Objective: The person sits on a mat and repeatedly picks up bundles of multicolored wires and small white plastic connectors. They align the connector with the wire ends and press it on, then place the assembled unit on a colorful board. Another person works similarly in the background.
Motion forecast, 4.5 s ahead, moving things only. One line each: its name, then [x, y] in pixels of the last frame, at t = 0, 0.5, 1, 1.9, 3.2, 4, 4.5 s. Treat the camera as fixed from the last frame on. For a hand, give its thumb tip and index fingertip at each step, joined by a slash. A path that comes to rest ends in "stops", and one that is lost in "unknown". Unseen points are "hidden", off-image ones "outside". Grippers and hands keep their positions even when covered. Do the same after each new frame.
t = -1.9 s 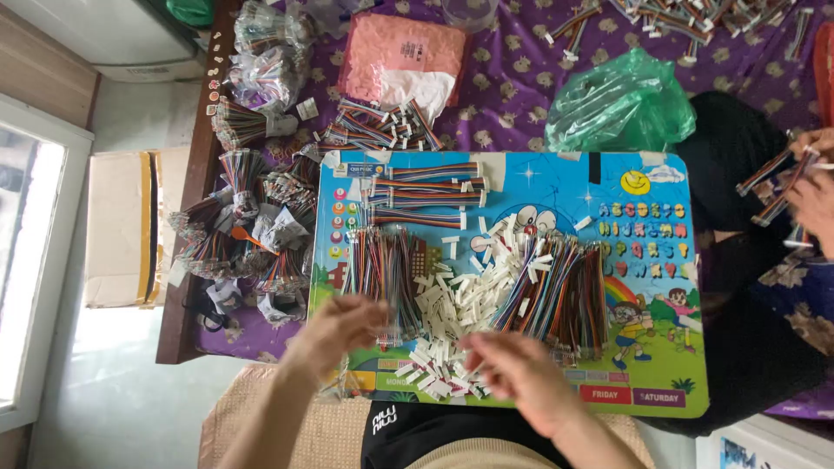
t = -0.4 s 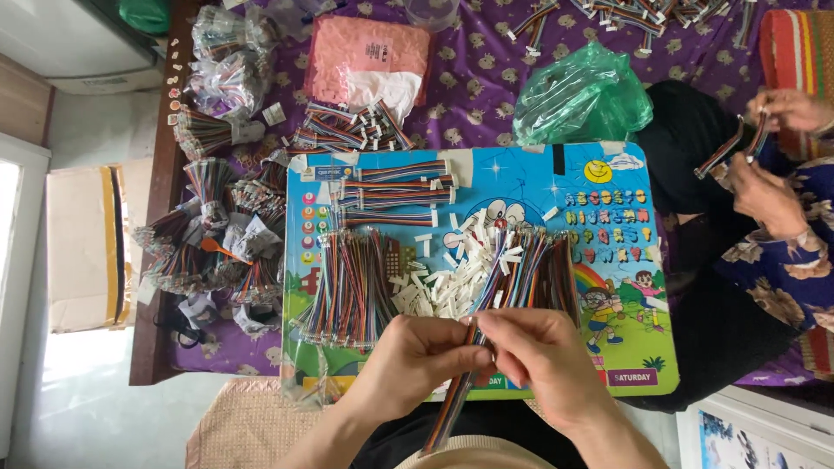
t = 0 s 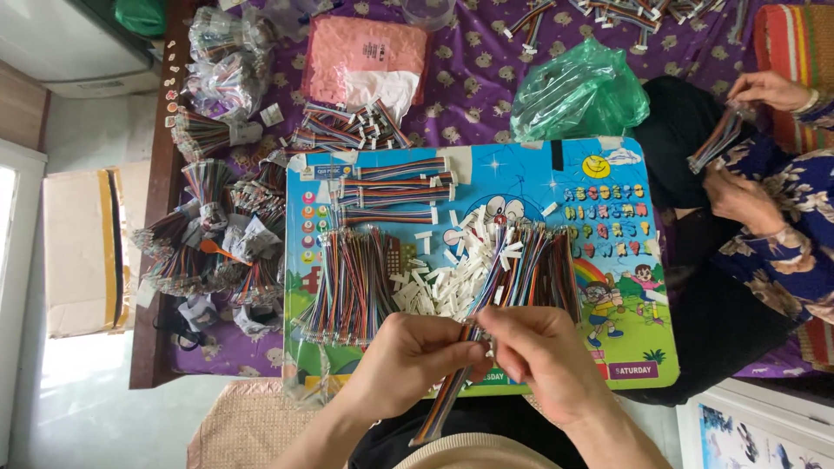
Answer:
multicolored wire bundle: [451, 384] [439, 383] [437, 379] [423, 370] [410, 389] [408, 382] [410, 380]
white plastic connector: hidden hidden hidden [490, 353] [483, 370] [479, 365] [476, 363]
left hand: [486, 349]/[478, 376] [478, 355]/[476, 370] [478, 352]/[474, 369] [454, 339]/[466, 347] [463, 382]/[461, 395] [463, 378]/[458, 392] [462, 371]/[456, 386]
right hand: [483, 318]/[497, 362] [485, 315]/[512, 374] [477, 323]/[472, 338] [493, 335]/[474, 306] [488, 365]/[475, 357] [487, 366]/[473, 354] [473, 366]/[471, 363]

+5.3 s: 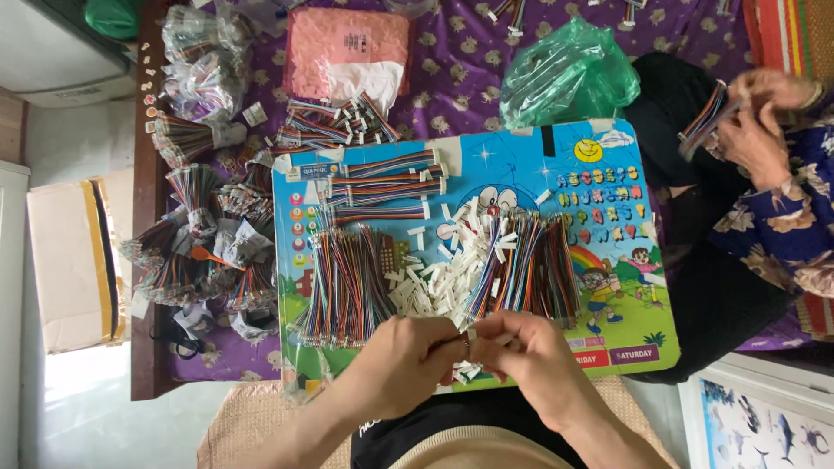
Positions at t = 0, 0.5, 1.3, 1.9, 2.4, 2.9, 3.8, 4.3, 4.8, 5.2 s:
multicolored wire bundle: [407, 354] [405, 349] [384, 216] stops
white plastic connector: [472, 341] [471, 334] [426, 214] stops
multicolored wire bundle: hidden hidden hidden [387, 301] [412, 312] [451, 368] [452, 376] [454, 381] [428, 368] [422, 394]
white plastic connector: hidden hidden hidden hidden hidden hidden hidden hidden [487, 331] [473, 357]
left hand: [458, 343]/[449, 372] [463, 328]/[454, 354] [371, 339]/[354, 354] [417, 360]/[403, 368] [448, 345]/[436, 377] [477, 337]/[478, 347] [484, 345]/[483, 360] [486, 348]/[492, 360] [455, 339]/[469, 347] [460, 373]/[470, 378]
right hand: [469, 352]/[466, 347] [473, 342]/[471, 336] [482, 326]/[465, 325] [410, 346]/[418, 367] [455, 379]/[472, 400] [505, 315]/[491, 335] [493, 311]/[516, 360] [483, 311]/[468, 334] [500, 344]/[478, 289] [481, 353]/[471, 350]

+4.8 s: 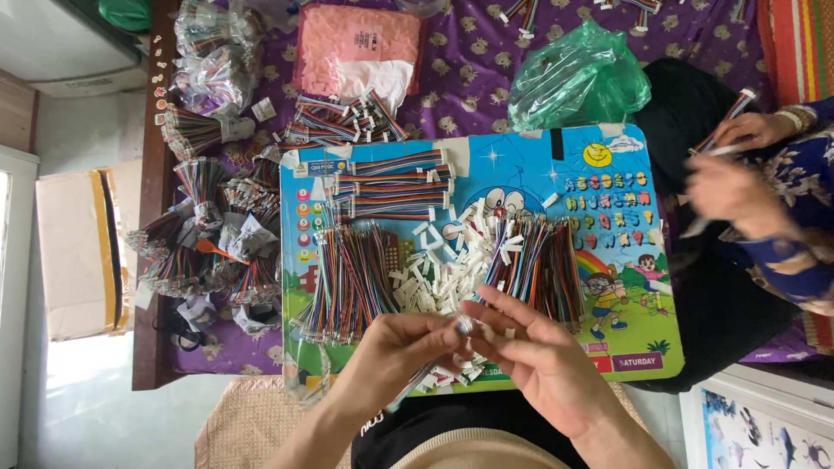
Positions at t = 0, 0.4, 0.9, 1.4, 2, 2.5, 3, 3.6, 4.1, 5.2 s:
multicolored wire bundle: [427, 369] [420, 395] [417, 397] [431, 402] [414, 401] [411, 399] [411, 394] [412, 383] stops
white plastic connector: [487, 334] [472, 360] [478, 369] [476, 377] [486, 373] [483, 374] [478, 377] [482, 369] stops
left hand: [455, 341]/[469, 349] [459, 376]/[468, 381] [468, 381]/[473, 390] [477, 406]/[483, 411] [463, 393]/[462, 405] [464, 390]/[462, 403] [460, 389]/[452, 403] [464, 381]/[458, 394] [469, 374]/[467, 384] [466, 370]/[460, 391]
right hand: [500, 348]/[480, 291] [480, 355]/[471, 352] [478, 378]/[483, 371] [486, 386]/[471, 377] [493, 373]/[473, 359] [486, 375]/[471, 360] [480, 380]/[469, 365] [483, 368]/[475, 358] [484, 370]/[479, 358] [476, 374]/[477, 368]

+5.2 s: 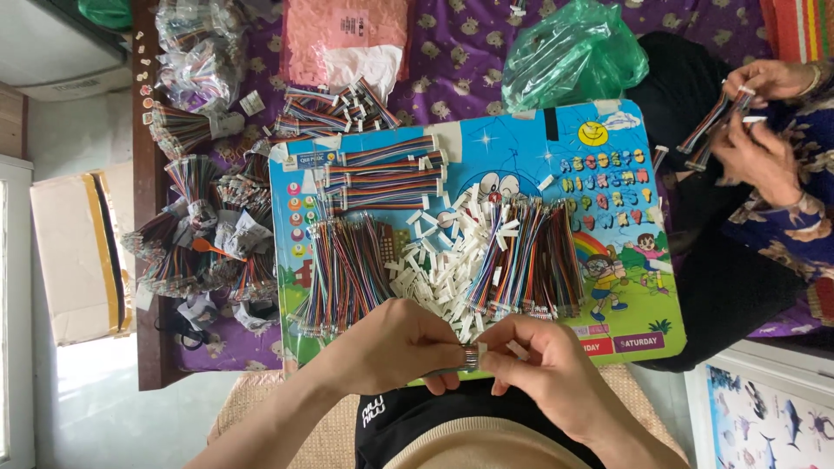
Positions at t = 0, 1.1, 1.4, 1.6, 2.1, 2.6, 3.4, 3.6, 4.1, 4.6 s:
multicolored wire bundle: [414, 369] [408, 365] [403, 360] [404, 360] [406, 364] [412, 357] [416, 335] [386, 226] [364, 204] [364, 204]
white plastic connector: [482, 356] [476, 348] [471, 344] [471, 343] [472, 354] [481, 343] [481, 330] [447, 236] [403, 233] [403, 233]
left hand: [464, 357]/[460, 378] [460, 352]/[443, 381] [458, 346]/[436, 369] [454, 348]/[432, 365] [448, 351]/[430, 368] [459, 339]/[454, 350] [446, 319]/[447, 323] [418, 226]/[426, 242] [381, 323]/[383, 318] [426, 355]/[425, 315]
right hand: [476, 360]/[477, 354] [474, 351]/[474, 346] [472, 349]/[472, 339] [473, 342]/[471, 334] [474, 354]/[470, 344] [484, 345]/[482, 334] [486, 334]/[479, 315] [480, 314]/[467, 311] [486, 322]/[470, 318] [448, 356]/[449, 372]

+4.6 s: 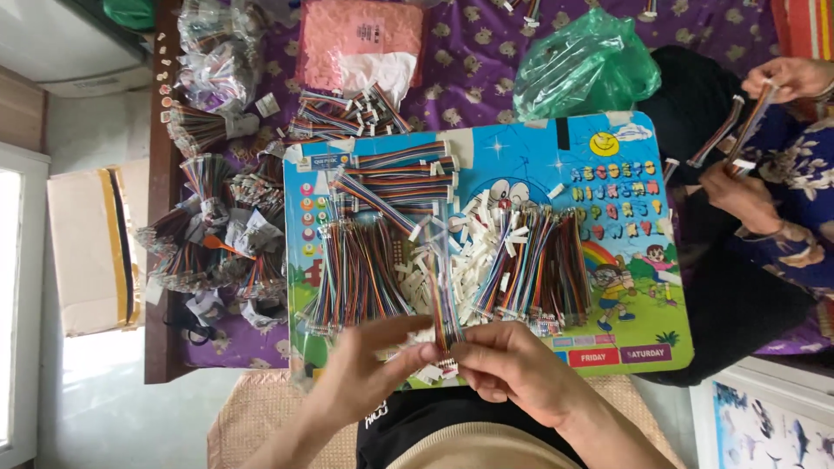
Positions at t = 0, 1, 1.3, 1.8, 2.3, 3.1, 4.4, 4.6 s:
multicolored wire bundle: [443, 300] [455, 377] [459, 379] [448, 376] [453, 376] [438, 374] [411, 386] [410, 383]
white plastic connector: hidden hidden hidden hidden hidden [488, 328] [493, 367] [491, 364]
left hand: [434, 354]/[433, 315] [502, 335]/[489, 359] [494, 351]/[503, 360] [491, 338]/[493, 349] [491, 336]/[497, 359] [478, 347]/[489, 350] [473, 382]/[472, 396] [471, 380]/[468, 391]
right hand: [454, 357]/[455, 373] [491, 307]/[481, 310] [503, 302]/[493, 322] [494, 310]/[496, 339] [492, 309]/[477, 316] [500, 340]/[491, 284] [500, 366]/[484, 355] [498, 369]/[483, 358]

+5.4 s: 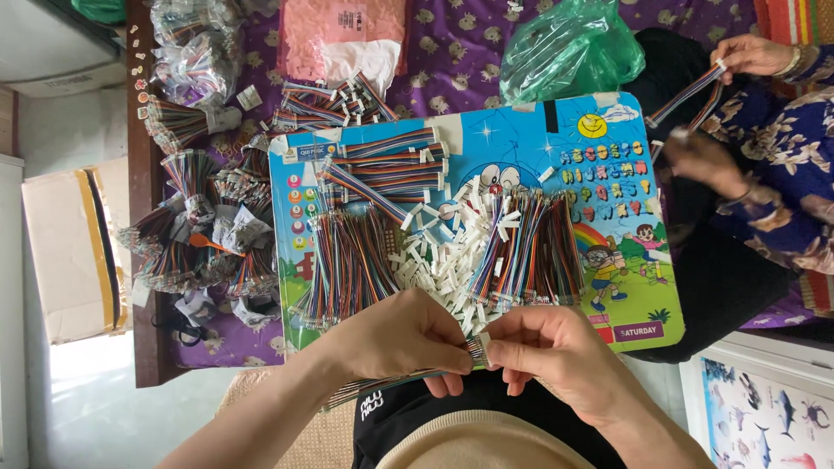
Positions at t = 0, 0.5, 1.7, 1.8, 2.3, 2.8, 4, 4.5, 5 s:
multicolored wire bundle: [404, 377] [413, 371] [412, 333] [413, 328] [406, 329] [379, 189] stops
white plastic connector: [486, 348] [480, 356] [483, 329] [486, 327] [475, 324] [417, 205] stops
handful of white plastic connectors: hidden hidden hidden hidden hidden [437, 261] [432, 319] [420, 350] [426, 349]
left hand: [472, 367]/[465, 381] [460, 365]/[448, 392] [480, 339]/[461, 319] [480, 345]/[461, 330] [474, 335]/[472, 321] [403, 214]/[407, 188] [352, 351]/[364, 345] [319, 338]/[313, 306] [322, 321]/[328, 315]
right hand: [485, 352]/[480, 347] [473, 361]/[476, 363] [487, 328]/[485, 320] [488, 328]/[486, 320] [480, 326]/[480, 322] [403, 305]/[407, 256] [418, 300]/[406, 298] [394, 336]/[380, 337] [405, 340]/[391, 333]

